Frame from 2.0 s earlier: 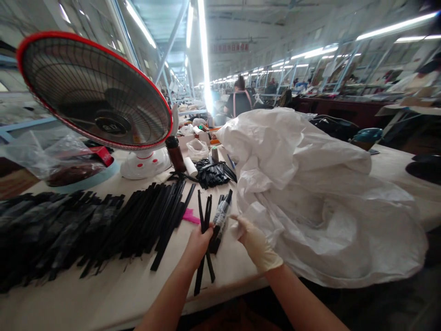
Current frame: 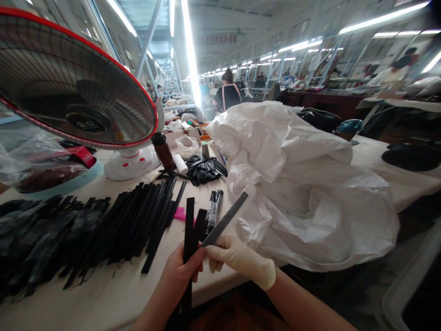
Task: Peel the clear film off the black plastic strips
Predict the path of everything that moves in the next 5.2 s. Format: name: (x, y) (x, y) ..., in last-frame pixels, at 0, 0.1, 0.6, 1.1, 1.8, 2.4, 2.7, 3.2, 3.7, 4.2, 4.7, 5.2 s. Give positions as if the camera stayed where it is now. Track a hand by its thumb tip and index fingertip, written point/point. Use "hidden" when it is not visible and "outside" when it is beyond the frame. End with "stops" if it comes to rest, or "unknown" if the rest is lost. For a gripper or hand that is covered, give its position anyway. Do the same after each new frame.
black plastic strip: (222, 224) (216, 228) (200, 212) stops
black plastic strip: (197, 235) (191, 236) (180, 247) (177, 224) (229, 237) (220, 242) (225, 243) (221, 238) (222, 236) (228, 234) (205, 215) (205, 215)
black plastic strip: (188, 253) (180, 252) (184, 243) (172, 230) (218, 238) (209, 244) (214, 243) (209, 244) (200, 243) (203, 244) (196, 216) (203, 230)
clear film sleeve: (231, 213) (226, 217) (200, 210) (201, 211) (201, 211) (201, 211) (201, 211) (201, 211) (201, 211) (201, 211) hidden hidden
clear film sleeve: hidden hidden hidden hidden (257, 212) (249, 218) (250, 218) (230, 228) (226, 233) (219, 239) (205, 210) hidden
left hand: (202, 250)/(198, 253) (201, 251)/(196, 256) (194, 227)/(192, 233) (188, 232)/(184, 230) (233, 245)/(232, 252) (225, 252)/(220, 262) (225, 252)/(223, 262) (216, 246)/(217, 236) (208, 246)/(204, 258) (207, 242)/(206, 251) (200, 216)/(203, 215) (216, 228)/(214, 223)
right hand: (215, 236)/(216, 248) (223, 223)/(217, 235) (247, 210)/(234, 211) (293, 202)/(289, 200) (258, 206)/(257, 205) (247, 208)/(244, 209) (244, 208)/(247, 219) (224, 232)/(225, 235) (236, 216)/(219, 224) (236, 225)/(218, 227) (306, 198)/(306, 195) (295, 217)/(301, 212)

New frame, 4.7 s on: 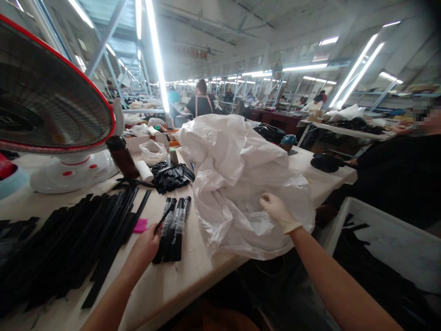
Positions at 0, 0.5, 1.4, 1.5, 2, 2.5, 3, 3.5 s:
black plastic strip: (158, 228) (163, 241) (180, 242) (180, 240) (176, 264) (173, 269) (165, 266) (181, 242)
clear film sleeve: hidden hidden (198, 250) (197, 240) (211, 226) (215, 230) (205, 232) (195, 224)
left hand: (163, 228)/(166, 226) (176, 237)/(176, 232) (195, 229)/(192, 237) (193, 225)/(194, 234) (176, 264)/(182, 267) (174, 270)/(183, 267) (178, 259)/(180, 252) (166, 263)/(169, 251)
right hand: (260, 199)/(260, 197) (252, 217)/(257, 212) (189, 276)/(190, 280) (184, 272)/(187, 268) (203, 219)/(199, 222) (206, 221)/(208, 229) (196, 230)/(198, 238) (180, 242)/(177, 245)

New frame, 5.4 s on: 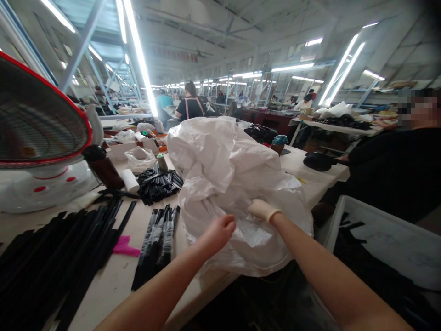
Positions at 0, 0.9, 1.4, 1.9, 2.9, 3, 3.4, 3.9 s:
bunch of clear film sleeves: hidden (245, 257) (272, 241) (259, 257) (359, 247) (341, 249) (249, 265) (233, 268)
left hand: (237, 223)/(238, 222) (256, 249)/(259, 254) (229, 214)/(231, 208) unknown
right hand: (244, 208)/(247, 206) (248, 230)/(232, 252) (272, 221)/(266, 215) (263, 231)/(256, 230) (359, 240)/(346, 230) (340, 235)/(328, 228) (244, 236)/(244, 238) (240, 233)/(235, 232)

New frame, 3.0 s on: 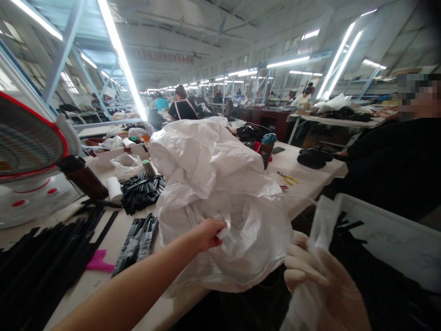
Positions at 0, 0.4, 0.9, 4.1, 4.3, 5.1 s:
bunch of clear film sleeves: (312, 271) (215, 288) (199, 291) (184, 323) (188, 318) (218, 305)
left hand: (229, 221)/(229, 225) (211, 276)/(210, 292) (215, 279)/(221, 270) (179, 317)/(194, 308) (180, 315)/(194, 304) (205, 273)/(217, 271)
right hand: (311, 254)/(301, 244) (214, 253)/(214, 254) (209, 250)/(205, 248) unknown

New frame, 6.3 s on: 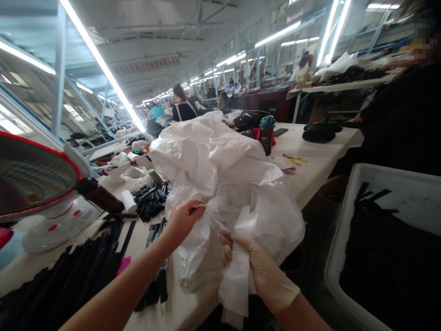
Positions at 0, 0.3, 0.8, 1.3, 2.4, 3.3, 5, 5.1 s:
black plastic strip: hidden hidden hidden hidden hidden hidden (104, 271) (134, 286)
bunch of clear film sleeves: (238, 262) (221, 267) (219, 267) (269, 269) (178, 296) outside (186, 261) (182, 256)
left hand: (203, 208)/(205, 209) (213, 262)/(226, 263) (192, 255)/(202, 233) (217, 221)/(221, 221) (177, 245)/(176, 244) (124, 309)/(122, 315) (106, 275)/(113, 267) (105, 316)/(125, 304)

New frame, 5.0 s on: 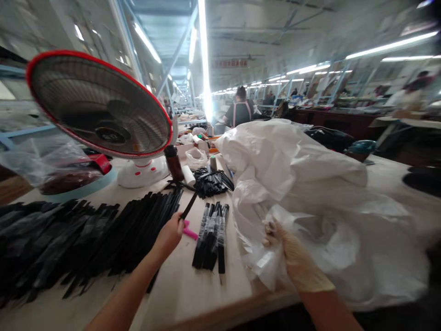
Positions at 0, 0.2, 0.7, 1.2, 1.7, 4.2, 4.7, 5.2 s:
black plastic strip: (181, 219) (217, 243) (224, 257) (234, 252) (220, 240) hidden hidden hidden
black plastic strip: hidden hidden hidden hidden hidden (218, 265) (231, 256) (197, 229)
bunch of clear film sleeves: (271, 246) (270, 240) (266, 248) (262, 256) (257, 265) (248, 257) (261, 249) (250, 249)
left hand: (184, 223)/(185, 220) (202, 253)/(205, 253) (213, 269)/(215, 270) (225, 263)/(226, 271) (217, 248)/(218, 253) (223, 264)/(224, 261) (221, 263)/(221, 273) (195, 227)/(196, 233)

